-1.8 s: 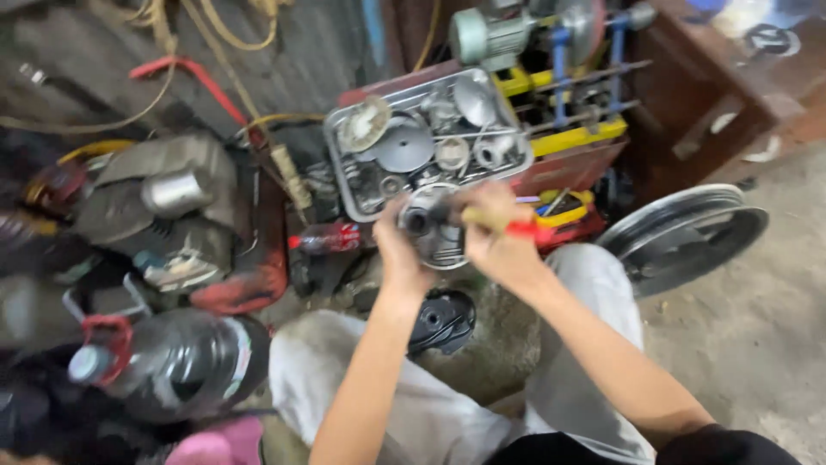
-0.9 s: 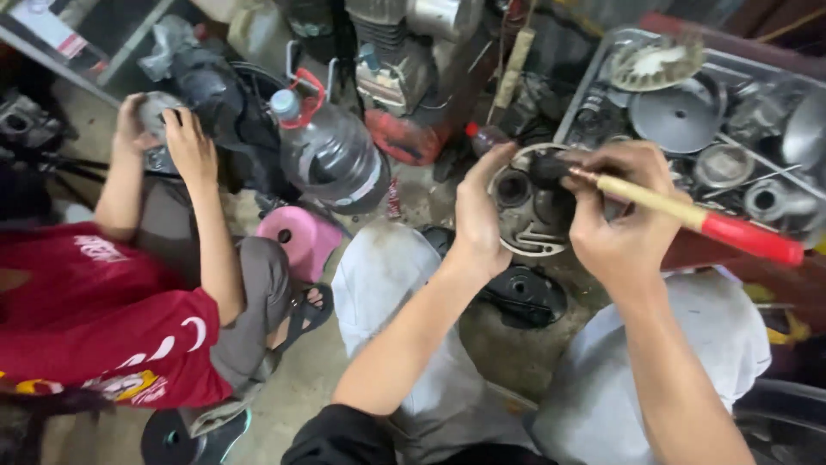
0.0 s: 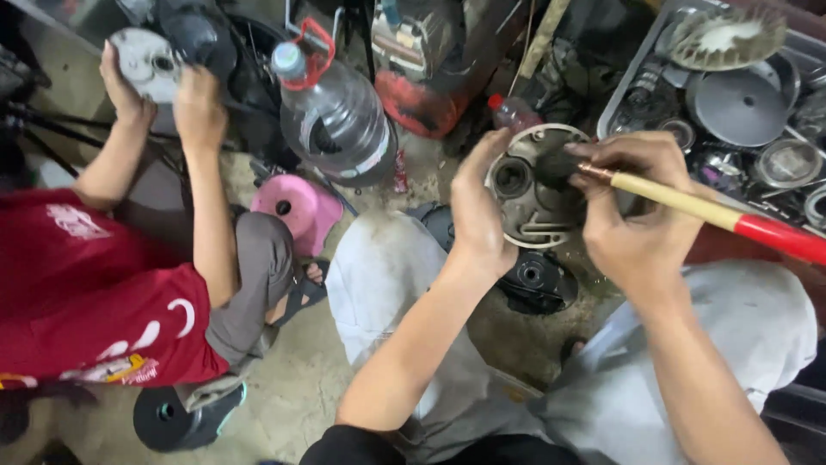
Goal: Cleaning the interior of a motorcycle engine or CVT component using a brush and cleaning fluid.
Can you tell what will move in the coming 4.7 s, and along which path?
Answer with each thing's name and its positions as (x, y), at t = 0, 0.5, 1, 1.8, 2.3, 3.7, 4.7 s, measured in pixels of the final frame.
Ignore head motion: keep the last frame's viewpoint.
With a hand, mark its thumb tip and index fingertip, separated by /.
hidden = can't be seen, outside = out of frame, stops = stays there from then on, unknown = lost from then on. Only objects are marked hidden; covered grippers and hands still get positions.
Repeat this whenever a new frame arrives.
round metal engine cover: (542, 186) (439, 224) (448, 234) (420, 243) (412, 235) (484, 209) (739, 292)
paintbrush with red-tipped wooden handle: (684, 203) (534, 226) (525, 247) (470, 216) (476, 225) (548, 249) (824, 418)
left hand: (487, 139)/(515, 131) (387, 194)/(418, 185) (396, 205)/(420, 207) (376, 225)/(397, 221) (371, 213)/(389, 212) (443, 178)/(460, 184) (715, 227)/(726, 246)
right hand: (582, 176)/(598, 160) (472, 209)/(471, 202) (461, 235)/(465, 234) (423, 221)/(424, 218) (422, 223)/(420, 220) (494, 219)/(492, 222) (774, 328)/(769, 340)

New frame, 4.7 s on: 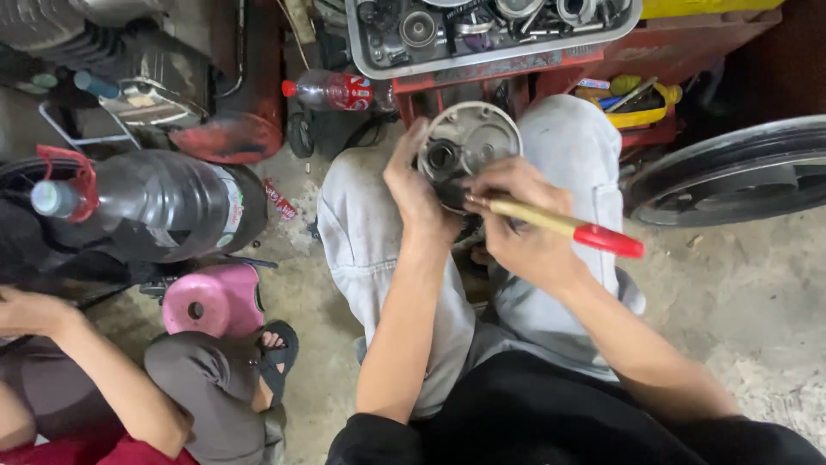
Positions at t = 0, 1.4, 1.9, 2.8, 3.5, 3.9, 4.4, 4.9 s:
round metal engine cover: (470, 154) (465, 155) (449, 146) (448, 153) (444, 154) (449, 154) stops
paintbrush with red-tipped wooden handle: (542, 218) (626, 169) (643, 157) (536, 127) (523, 126) (524, 124) (528, 122) (593, 113)
left hand: (414, 120)/(434, 127) (407, 142)/(406, 133) (391, 155)/(408, 140) (393, 156)/(407, 149) (393, 160)/(404, 154) (400, 157)/(408, 153) (395, 159)/(410, 152) (394, 154)/(413, 142)
right hand: (475, 177)/(475, 191) (527, 165)/(552, 156) (576, 174)/(571, 160) (457, 205)/(477, 155) (449, 201)/(468, 154) (448, 196)/(470, 156) (454, 188)/(480, 162) (527, 133)/(522, 118)

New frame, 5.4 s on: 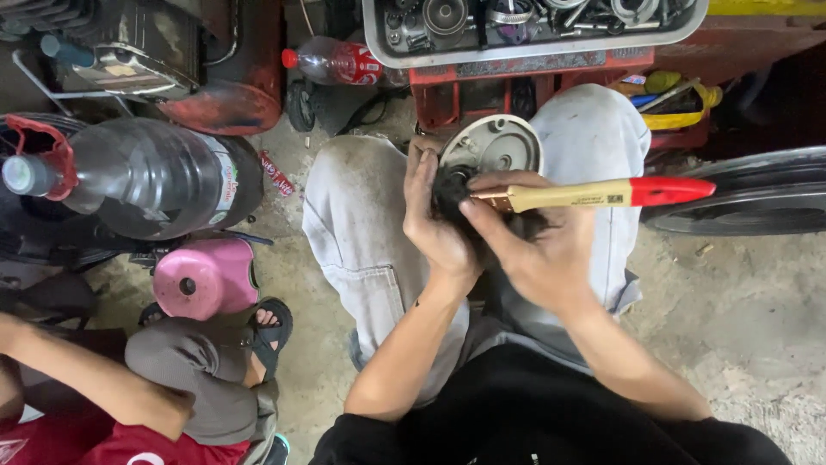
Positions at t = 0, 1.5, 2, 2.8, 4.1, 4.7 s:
paintbrush with red-tipped wooden handle: (568, 196) (662, 215) (611, 244) (627, 235) (657, 165) (585, 242)
left hand: (441, 173)/(450, 153) (439, 163)/(465, 162) (422, 165)/(448, 158) (435, 166)/(452, 157) (435, 158)/(456, 152) (419, 156)/(439, 156)
right hand: (475, 210)/(480, 185) (539, 189)/(572, 169) (521, 198)/(525, 210) (502, 200)/(519, 213) (547, 153)/(555, 156) (508, 202)/(506, 217)

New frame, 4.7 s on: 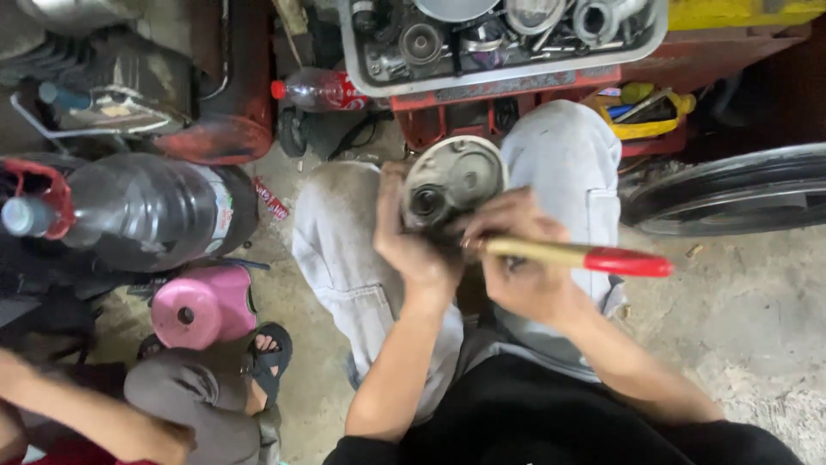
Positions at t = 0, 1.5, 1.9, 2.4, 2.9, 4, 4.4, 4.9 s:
round metal engine cover: (454, 187) (499, 120) (475, 70) (473, 81) (475, 78) (488, 105) (462, 24) (436, 49)
paintbrush with red-tipped wooden handle: (549, 252) outside (761, 9) (595, 42) (642, 56) outside outside outside
left hand: (390, 179)/(410, 178) (487, 18)/(514, 25) (413, 5)/(449, 5) (421, 36)/(455, 22) (418, 34)/(447, 33) (465, 12)/(492, 23) outside outside
right hand: (475, 219)/(474, 233) (558, 127)/(532, 76) (645, 37)/(651, 10) (486, 71)/(502, 37) (542, 63)/(554, 45) (565, 31)/(557, 37) outside unknown

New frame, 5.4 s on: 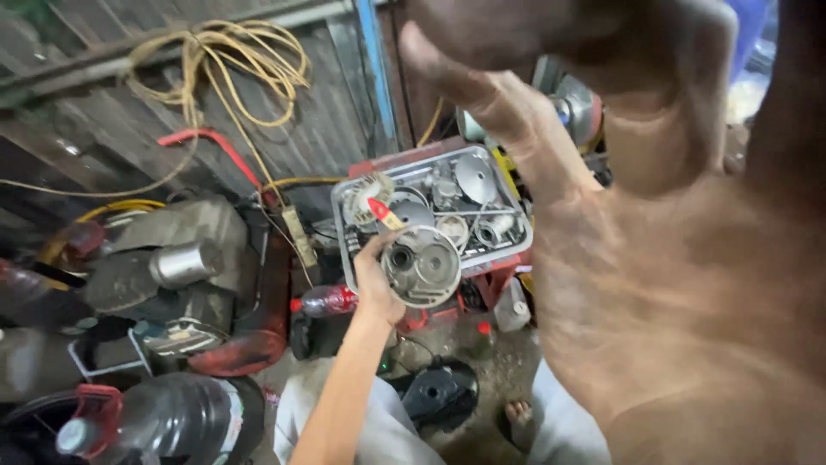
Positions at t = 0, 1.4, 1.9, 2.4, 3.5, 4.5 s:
round metal engine cover: (421, 266) (436, 254) (448, 276) (450, 266) (444, 274) (428, 268)
paintbrush with red-tipped wooden handle: (390, 218) (398, 200) (421, 210) (562, 218) (526, 272) (517, 318)
left hand: (389, 233)/(404, 232) (394, 222)/(415, 216) (412, 236)/(428, 228) (408, 236)/(426, 227) (413, 242)/(438, 224) (392, 242)/(413, 222)
right hand: (492, 115)/(459, 94) (493, 220)/(493, 201) (481, 273)/(474, 255) (497, 235)/(503, 220) (462, 255)/(458, 263) (450, 291)/(446, 290)

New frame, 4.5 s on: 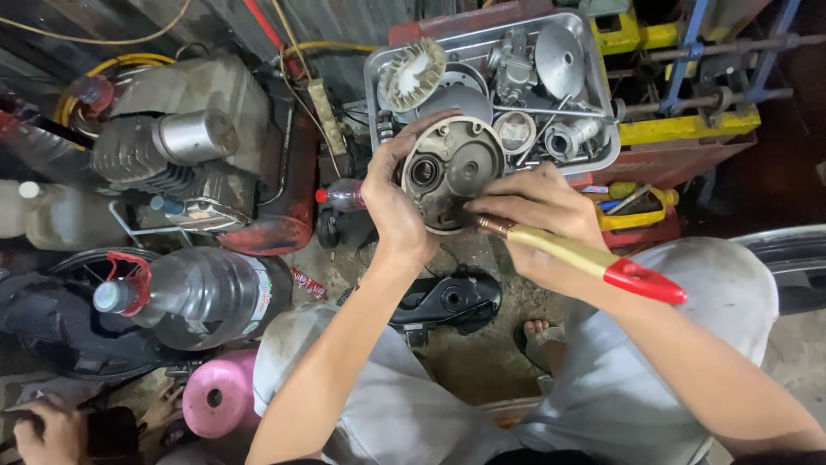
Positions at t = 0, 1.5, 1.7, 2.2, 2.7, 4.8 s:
round metal engine cover: (453, 173) (480, 193) (476, 186) (483, 195) (462, 175) hidden
paintbrush with red-tipped wooden handle: (568, 251) (593, 229) (594, 215) (590, 245) (628, 227) hidden
left hand: (407, 136)/(438, 108) (441, 156)/(488, 132) (430, 153)/(471, 128) (440, 160)/(486, 137) (410, 152)/(453, 117) unknown
right hand: (482, 210)/(475, 207) (508, 185)/(495, 163) (530, 175)/(510, 154) (515, 183)/(497, 162) (534, 193)/(518, 170) unknown

